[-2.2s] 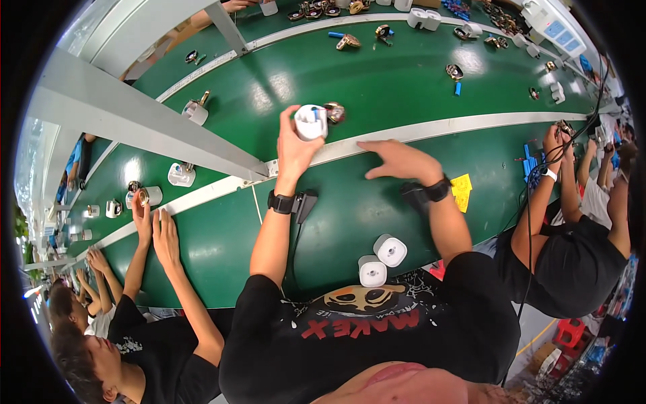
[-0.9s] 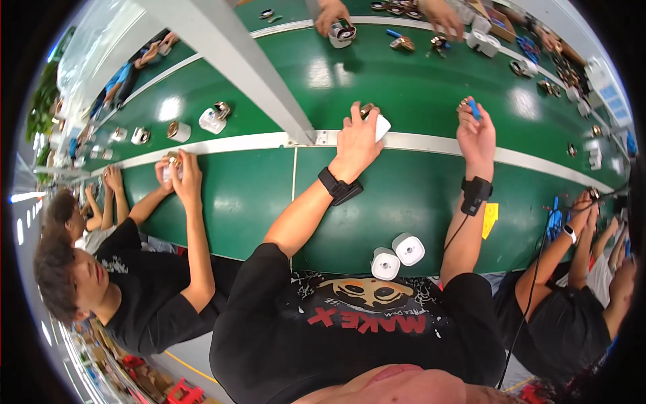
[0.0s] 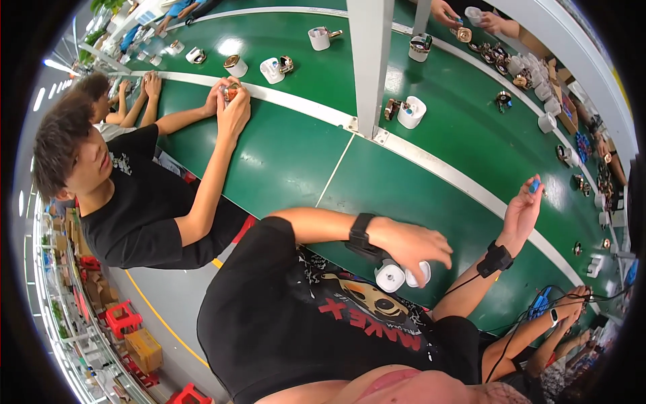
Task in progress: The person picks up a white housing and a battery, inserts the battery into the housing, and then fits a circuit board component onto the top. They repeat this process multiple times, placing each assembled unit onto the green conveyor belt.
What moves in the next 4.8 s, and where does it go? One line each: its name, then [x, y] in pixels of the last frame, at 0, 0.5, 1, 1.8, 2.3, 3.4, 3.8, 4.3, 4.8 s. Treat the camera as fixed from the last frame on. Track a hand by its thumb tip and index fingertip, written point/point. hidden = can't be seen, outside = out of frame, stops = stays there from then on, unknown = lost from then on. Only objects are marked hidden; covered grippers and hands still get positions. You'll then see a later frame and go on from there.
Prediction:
white plastic housing: [418, 273] [437, 249] [446, 198] [472, 164] [466, 166] [462, 154] [462, 151] [466, 148] [460, 147]
gold speaker assembly with blue battery: [534, 187] [537, 188] [538, 184] [527, 203] [530, 185] [508, 165] [502, 164] [490, 166] [488, 153]
left hand: [420, 275]/[449, 258] [437, 254]/[449, 247] [434, 218]/[457, 189] [453, 147]/[470, 148] [451, 142]/[471, 169] [444, 140]/[464, 157] [443, 141]/[463, 155] [444, 145]/[463, 156] [441, 147]/[458, 157]
right hand: [542, 187]/[536, 175] [544, 190]/[537, 178] [537, 186]/[532, 175] [501, 177]/[510, 170] [490, 169]/[500, 164] [433, 184]/[463, 146] [435, 178]/[460, 146] [442, 172]/[460, 149] [443, 167]/[464, 147]

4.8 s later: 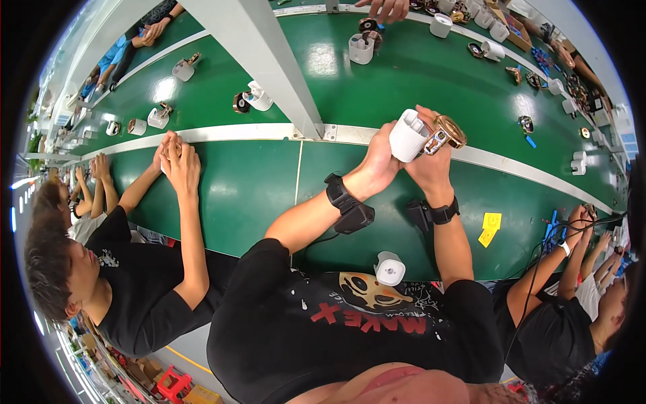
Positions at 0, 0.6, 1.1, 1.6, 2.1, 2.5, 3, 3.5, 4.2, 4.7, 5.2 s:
white plastic housing: [409, 135] [392, 110] [284, 106] stops
gold speaker assembly with blue battery: [445, 134] [434, 117] [364, 108] stops
white plastic housing: [390, 269] [390, 269] [390, 269] [408, 252] [420, 129] [429, 131] [428, 137] [429, 143] [425, 136] [385, 100] [388, 104]
gold speaker assembly with blue battery: [525, 124] [525, 124] [520, 123] [472, 135] [488, 123] [516, 138] [504, 168] [500, 160] [462, 139] [397, 85] [395, 87]
left hand: [392, 120]/[415, 122] [394, 126]/[380, 94] [388, 201]/[405, 157] [395, 264]/[421, 244] [409, 134]/[407, 116] [411, 140]/[425, 104] [414, 159]/[426, 112] [408, 158]/[424, 114] [416, 153]/[426, 106] [384, 116]/[377, 85] [387, 116]/[375, 81]
right hand: [402, 140]/[417, 113] [429, 153]/[429, 134] [514, 139]/[520, 134] [465, 124]/[459, 122] [465, 109]/[459, 100] [469, 122]/[472, 109] [452, 130]/[463, 120] [436, 144]/[447, 124] [413, 156]/[428, 115] [442, 160]/[447, 134] [489, 125]/[498, 124]

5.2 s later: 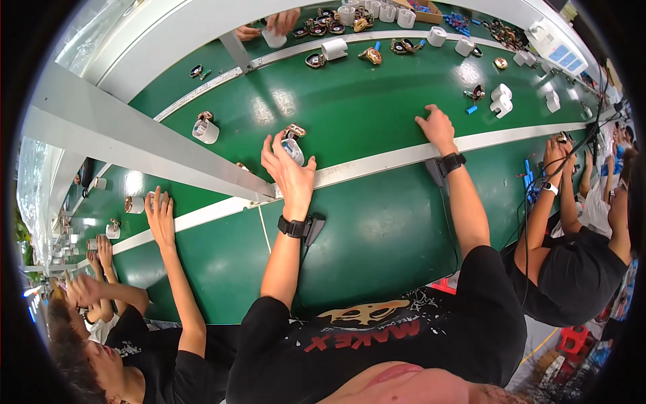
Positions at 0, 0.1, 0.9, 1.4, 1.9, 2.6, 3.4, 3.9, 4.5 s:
white plastic housing: hidden hidden [501, 106] [501, 106] [501, 106] [501, 106] [482, 103] [407, 119] [416, 133]
gold speaker assembly with blue battery: [370, 56] [370, 56] [376, 81] [401, 179] [391, 155] [454, 160] [444, 140] [436, 126] [476, 100]
left hand: [311, 158]/[283, 132] [311, 157]/[285, 131] [356, 167]/[347, 141] [381, 186]/[386, 160] [389, 168]/[387, 163] [430, 172]/[432, 151] [426, 156]/[429, 130] [411, 145]/[403, 101] [419, 154]/[407, 115]
right hand: [418, 117]/[427, 111] [408, 114]/[416, 106] [376, 95]/[381, 77] [401, 192]/[385, 160] [410, 162]/[396, 167] [448, 155]/[442, 146] [486, 101]/[490, 108] [428, 115]/[418, 113] [448, 112]/[442, 101]

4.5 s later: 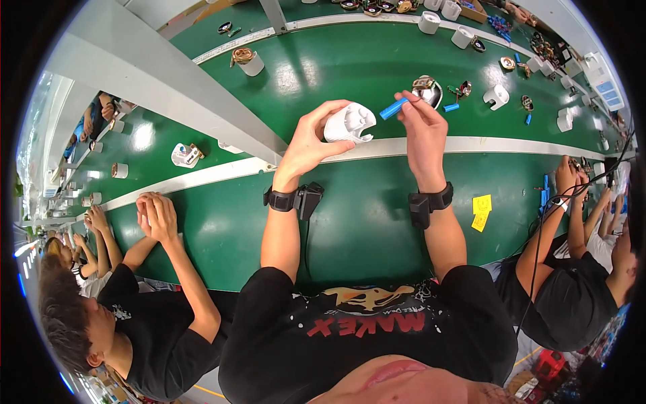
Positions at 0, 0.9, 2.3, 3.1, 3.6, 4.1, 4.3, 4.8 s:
white plastic housing: [349, 123] [369, 126] [337, 108] [296, 114] stops
gold speaker assembly with blue battery: [425, 93] [417, 102] [328, 87] [292, 94] stops
white plastic housing: [496, 97] [496, 97] [496, 97] [496, 97] [487, 100] [446, 124] [438, 120] [430, 122]
gold speaker assembly with blue battery: [461, 90] [461, 90] [459, 92] [502, 105] [549, 138] [524, 111] [511, 113] [495, 110]
left hand: [355, 145]/[352, 104] [373, 140]/[373, 101] [358, 117]/[339, 96] [467, 108]/[463, 83] [481, 111]/[483, 87] [429, 122]/[428, 111] [432, 135]/[418, 111] [426, 142]/[412, 109]
right hand: [405, 105]/[402, 93] [385, 148]/[393, 106] [439, 108]/[455, 102] [504, 115]/[501, 108] [541, 126]/[536, 114] [486, 114]/[486, 98] [467, 118]/[470, 101] [455, 123]/[457, 109]

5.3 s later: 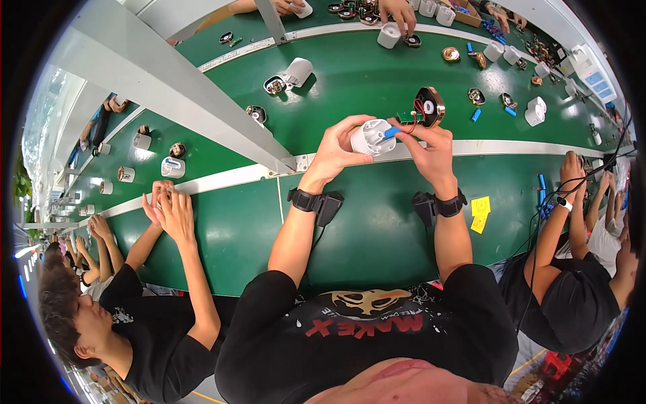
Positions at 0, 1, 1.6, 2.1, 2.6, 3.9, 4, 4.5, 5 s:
white plastic housing: [372, 138] [364, 130] [364, 147] [362, 154] [358, 162] [350, 157] [351, 157] [348, 153] [357, 153]
gold speaker assembly with blue battery: [427, 107] [403, 104] [382, 111] [397, 119] [400, 123] [370, 121] [369, 120] [373, 123] [382, 123]
left hand: [375, 163]/[374, 120] [370, 155]/[360, 121] [366, 168]/[360, 134] [367, 172]/[357, 138] [364, 181]/[358, 146] [358, 183]/[363, 137] [357, 181]/[361, 138] [353, 181]/[355, 141] [359, 180]/[361, 141]
right hand: [398, 134]/[395, 121] [375, 146]/[376, 119] [385, 137]/[385, 133] [395, 139]/[392, 144] [394, 143]/[393, 150] [377, 156]/[378, 151] [377, 154]/[378, 149] [374, 164]/[376, 149] [378, 158]/[384, 148]

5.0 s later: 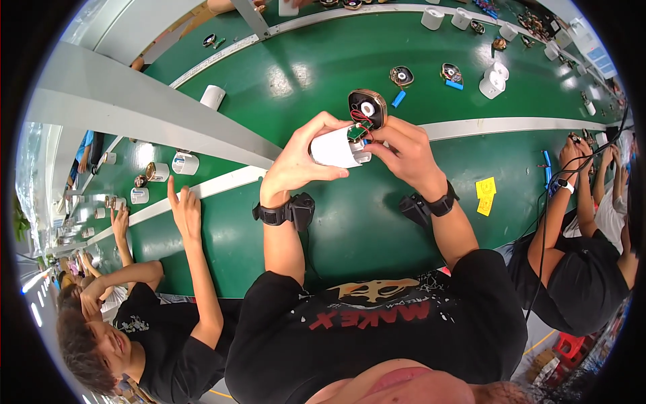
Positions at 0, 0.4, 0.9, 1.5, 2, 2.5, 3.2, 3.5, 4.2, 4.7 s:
white plastic housing: [339, 147] [349, 151] [352, 148] [366, 156] [367, 165] [372, 171] [391, 175] [403, 177] [361, 205] [220, 170]
gold speaker assembly with blue battery: [366, 110] [376, 114] [370, 108] [382, 119] [385, 129] [393, 134] [390, 128] [409, 128] [375, 171] [204, 156]
left hand: [347, 175]/[345, 133] [356, 177]/[354, 135] [356, 176]/[355, 134] [372, 181]/[368, 143] [368, 182]/[370, 152] [379, 196]/[373, 162] [394, 191]/[375, 162] [406, 196]/[386, 164] [366, 220]/[355, 184] [233, 167]/[208, 168]
right hand: [366, 148]/[372, 137] [373, 149]/[382, 139] [372, 145]/[379, 134] [384, 150]/[390, 141] [389, 164]/[392, 155] [392, 174]/[393, 159] [386, 181]/[404, 147] [396, 181]/[415, 155] [387, 205]/[380, 194] [372, 115]/[375, 111]

